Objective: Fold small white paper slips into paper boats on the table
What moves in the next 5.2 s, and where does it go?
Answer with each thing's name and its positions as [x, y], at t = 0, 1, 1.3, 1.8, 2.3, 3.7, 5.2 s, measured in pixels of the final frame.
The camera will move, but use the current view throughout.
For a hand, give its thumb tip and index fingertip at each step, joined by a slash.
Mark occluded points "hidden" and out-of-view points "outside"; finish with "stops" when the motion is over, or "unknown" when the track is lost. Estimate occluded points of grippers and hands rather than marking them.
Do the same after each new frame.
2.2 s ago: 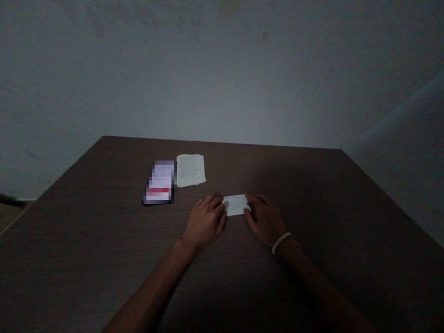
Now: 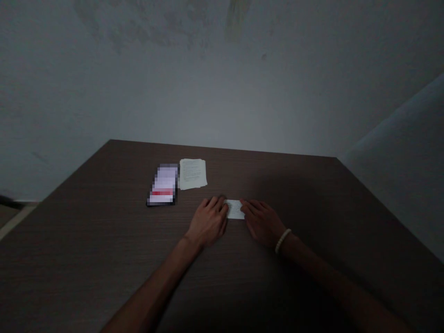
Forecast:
left hand: [226, 217]/[227, 210] [225, 220]/[227, 214] [224, 219]/[225, 214] [224, 220]/[226, 213] [224, 220]/[225, 214] [222, 207]/[221, 200] [228, 214]/[222, 200]
right hand: [246, 217]/[240, 212] [247, 219]/[240, 212] [246, 219]/[240, 212] [243, 228]/[230, 210] [256, 222]/[244, 212] [237, 211]/[234, 200] [234, 213]/[235, 200]

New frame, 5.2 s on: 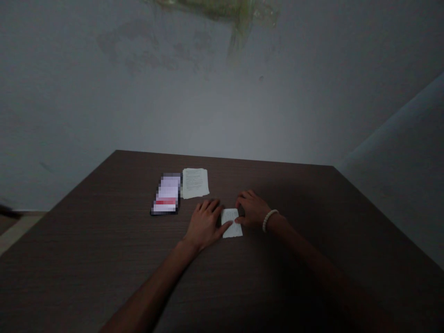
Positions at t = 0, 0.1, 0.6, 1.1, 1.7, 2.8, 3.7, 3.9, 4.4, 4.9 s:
left hand: [231, 222]/[224, 209] [231, 224]/[225, 209] [230, 223]/[227, 210] [229, 223]/[228, 209] [233, 231]/[231, 209] [230, 226]/[231, 214] [230, 226]/[235, 214] [231, 226]/[234, 210] [220, 216]/[223, 210] [223, 218]/[223, 214]
right hand: [237, 221]/[237, 209] [237, 222]/[238, 210] [238, 221]/[237, 212] [236, 220]/[237, 210] [235, 213]/[235, 214] [233, 213]/[235, 215] [239, 215]/[233, 213] [236, 214]/[233, 212] stops

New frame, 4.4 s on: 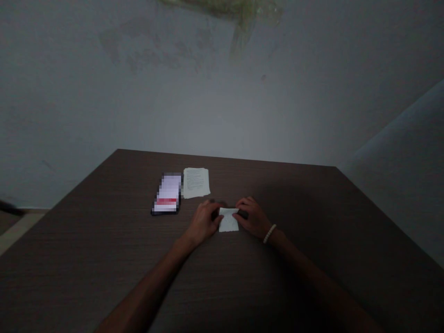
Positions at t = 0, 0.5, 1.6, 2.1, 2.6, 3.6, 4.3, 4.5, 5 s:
left hand: [220, 216]/[223, 210] [224, 218]/[224, 215] [221, 214]/[220, 218] [232, 230]/[233, 207] [230, 228]/[233, 218] [231, 227]/[231, 224] [230, 227]/[230, 227] [227, 224]/[232, 226] [227, 225]/[234, 220]

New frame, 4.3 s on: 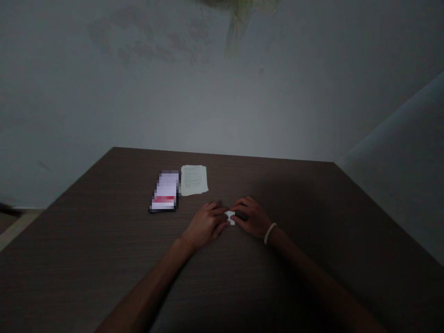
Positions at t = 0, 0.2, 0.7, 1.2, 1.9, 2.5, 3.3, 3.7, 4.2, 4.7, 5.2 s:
left hand: [228, 223]/[229, 224] [226, 220]/[230, 222] [225, 221]/[232, 216] [227, 221]/[231, 217] [225, 220]/[232, 218] [223, 221]/[227, 215] [223, 221]/[228, 213] [224, 220]/[227, 212] [224, 220]/[226, 212] [223, 220]/[227, 213] [224, 224]/[230, 220]
right hand: [233, 217]/[231, 212] [232, 218]/[230, 214] [232, 218]/[230, 213] [232, 219]/[230, 214] [232, 219]/[231, 213] [232, 220]/[230, 214] [236, 223]/[230, 224] [235, 222]/[227, 219] [235, 221]/[234, 218] [235, 222]/[230, 218] [235, 221]/[230, 216]

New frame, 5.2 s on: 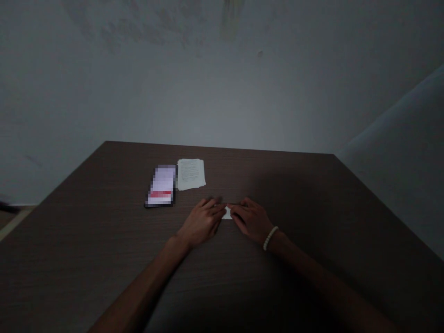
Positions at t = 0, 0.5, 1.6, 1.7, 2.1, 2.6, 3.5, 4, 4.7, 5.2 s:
left hand: [222, 218]/[227, 214] [218, 219]/[224, 210] [213, 217]/[219, 208] [213, 217]/[219, 208] [214, 217]/[219, 208] [214, 218]/[218, 208] [214, 223]/[226, 211] [214, 219]/[219, 207] stops
right hand: [233, 215]/[228, 210] [233, 215]/[228, 209] [233, 220]/[225, 217] [234, 221]/[224, 217] [236, 222]/[219, 217] [237, 223]/[219, 217] [246, 224]/[229, 217] [248, 224]/[230, 218] [249, 228]/[232, 220] [246, 236]/[233, 230]

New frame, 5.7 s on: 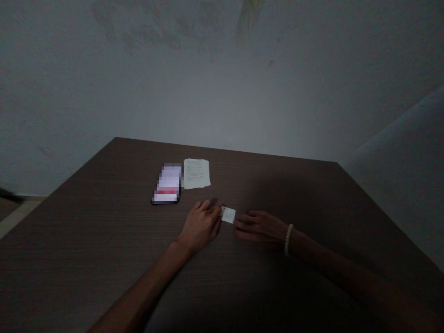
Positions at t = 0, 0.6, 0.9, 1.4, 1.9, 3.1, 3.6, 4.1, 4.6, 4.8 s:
left hand: [220, 217]/[223, 208] [224, 220]/[223, 209] [223, 220]/[225, 212] [223, 221]/[225, 211] [224, 220]/[226, 209] [223, 219]/[222, 208] [224, 219]/[223, 209] [219, 218]/[221, 200] [219, 217]/[216, 194] [219, 218]/[221, 203]
right hand: [244, 238]/[238, 236] [248, 222]/[235, 214] [245, 223]/[233, 213] [244, 221]/[235, 209] [239, 223]/[231, 216] [231, 219]/[226, 215] [228, 220]/[227, 220] [230, 215]/[224, 210] [231, 211]/[226, 201] [232, 211]/[228, 197]

